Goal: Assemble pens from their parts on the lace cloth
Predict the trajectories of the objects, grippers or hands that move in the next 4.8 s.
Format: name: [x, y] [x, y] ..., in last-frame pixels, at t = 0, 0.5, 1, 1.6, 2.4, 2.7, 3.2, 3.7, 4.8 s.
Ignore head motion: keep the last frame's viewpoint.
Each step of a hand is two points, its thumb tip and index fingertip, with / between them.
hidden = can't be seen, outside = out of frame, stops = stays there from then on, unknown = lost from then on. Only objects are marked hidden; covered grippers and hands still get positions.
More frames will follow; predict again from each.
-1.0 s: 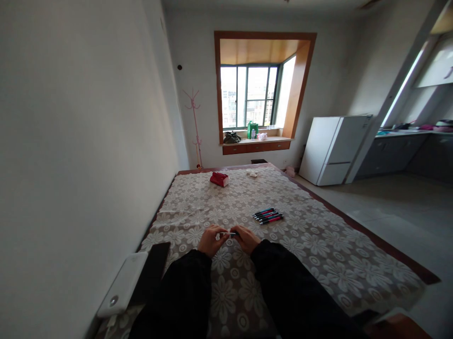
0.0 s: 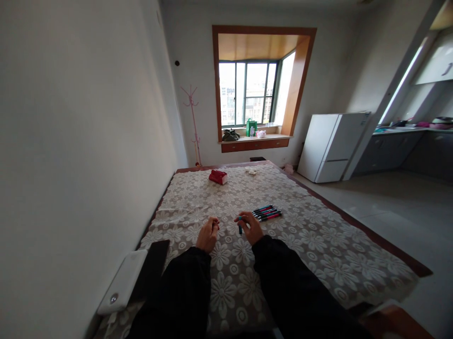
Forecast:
teal pen: [240, 227] [240, 224] [233, 231] [232, 230] [236, 228] [237, 228] [236, 229] [237, 229] [232, 231]
left hand: [216, 225]/[219, 223] [221, 230]/[224, 229] [226, 233]/[228, 233] [227, 233]/[229, 231] [224, 233]/[228, 227] [224, 233]/[228, 230] [222, 233]/[228, 230] [222, 232]/[226, 228] [226, 235]/[228, 231]
right hand: [240, 220]/[239, 217] [239, 225]/[235, 223] [235, 233]/[230, 232] [235, 233]/[230, 232] [238, 230]/[234, 228] [238, 231]/[234, 229] [236, 231]/[232, 229] [234, 229]/[233, 230] [234, 232]/[231, 233]

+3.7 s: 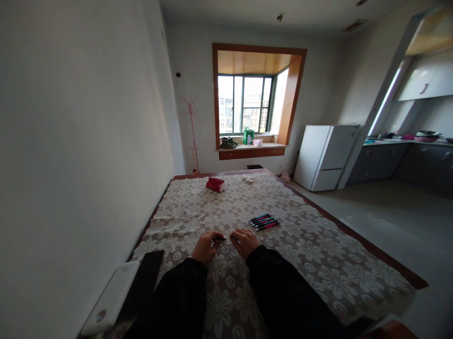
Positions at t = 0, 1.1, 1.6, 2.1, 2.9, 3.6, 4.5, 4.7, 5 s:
teal pen: [234, 239] [229, 241] [228, 240] [227, 241] [228, 238] [225, 236] [226, 231] [229, 228] [228, 232]
left hand: [219, 242]/[223, 238] [223, 245]/[225, 240] [223, 244]/[224, 239] [222, 243]/[224, 238] [221, 241]/[223, 237] [219, 234]/[218, 237] [213, 230]/[213, 237] [216, 231]/[216, 235] [217, 233]/[217, 234]
right hand: [231, 238]/[231, 240] [231, 242]/[229, 243] [230, 244]/[228, 239] [230, 242]/[229, 238] [230, 240]/[230, 237] [232, 236]/[232, 237] [235, 230]/[233, 231] [244, 223]/[235, 224] [245, 230]/[238, 231]

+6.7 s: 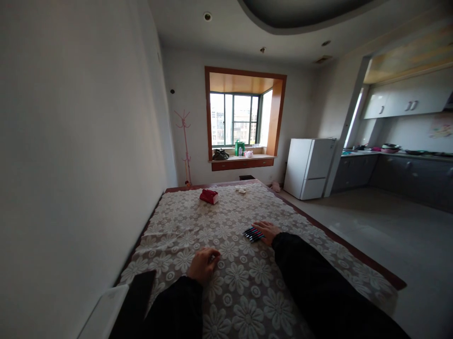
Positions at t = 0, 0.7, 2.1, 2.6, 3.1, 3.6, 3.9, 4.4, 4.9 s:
bunch of pens: [255, 234] [243, 223] [191, 244] [186, 248] stops
red pen barrel: hidden hidden hidden [212, 243] [218, 253] stops
left hand: [219, 257]/[221, 256] [216, 251]/[218, 246] [195, 247]/[198, 243] [211, 245]/[209, 243] [213, 254]/[213, 258] [213, 250]/[212, 263] [211, 251]/[212, 258] [213, 257]/[213, 253] [212, 251]/[212, 255]
right hand: [263, 240]/[250, 226] [237, 216]/[237, 216] [220, 239]/[220, 232] [214, 247]/[212, 240] [221, 254]/[223, 255] [220, 254]/[223, 255] [220, 253]/[220, 254] stops

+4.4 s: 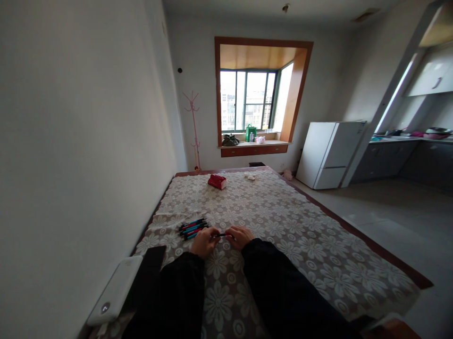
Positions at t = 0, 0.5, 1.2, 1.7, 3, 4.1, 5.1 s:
red pen barrel: [226, 234] [226, 235] [227, 236] [227, 233] [234, 233] stops

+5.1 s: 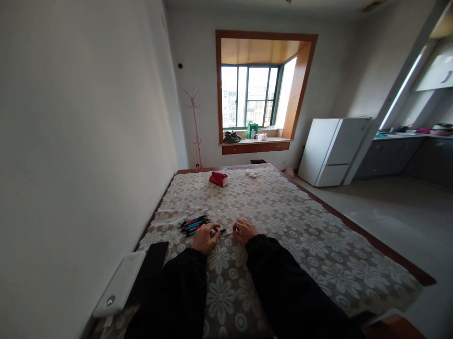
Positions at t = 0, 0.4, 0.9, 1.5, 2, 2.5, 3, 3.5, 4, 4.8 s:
red pen barrel: [237, 231] hidden hidden hidden hidden [249, 222] [249, 222] [243, 226] stops
left hand: [219, 234]/[221, 229] [219, 234]/[222, 231] [218, 235]/[221, 231] [215, 232]/[221, 231] [213, 230]/[218, 230] [226, 239]/[226, 236] [224, 238]/[225, 237] [224, 239]/[225, 239] [224, 239]/[225, 238] [214, 239]/[220, 235]
right hand: [235, 232]/[234, 232] [237, 233]/[232, 226] [229, 234]/[228, 236] [237, 230]/[232, 229] [237, 232]/[233, 231] [232, 236]/[230, 235] [233, 237]/[231, 237] [247, 226]/[237, 219] [251, 227]/[248, 227] [246, 226]/[237, 222]

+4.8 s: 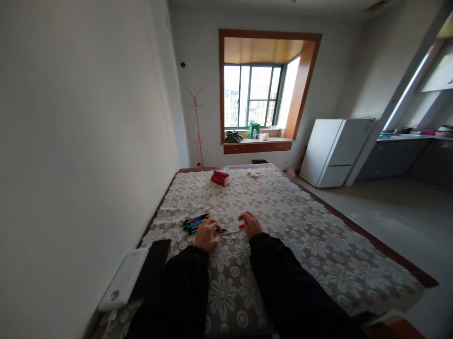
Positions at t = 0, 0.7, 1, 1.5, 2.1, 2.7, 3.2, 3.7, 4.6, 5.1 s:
left hand: [216, 236]/[221, 233] [224, 237]/[225, 234] [226, 239]/[226, 236] [226, 238]/[227, 237] [226, 233]/[227, 233] stops
right hand: [248, 224]/[239, 221] [251, 226]/[244, 223] [242, 232]/[236, 235] [234, 237]/[231, 236] [233, 232]/[231, 232] stops

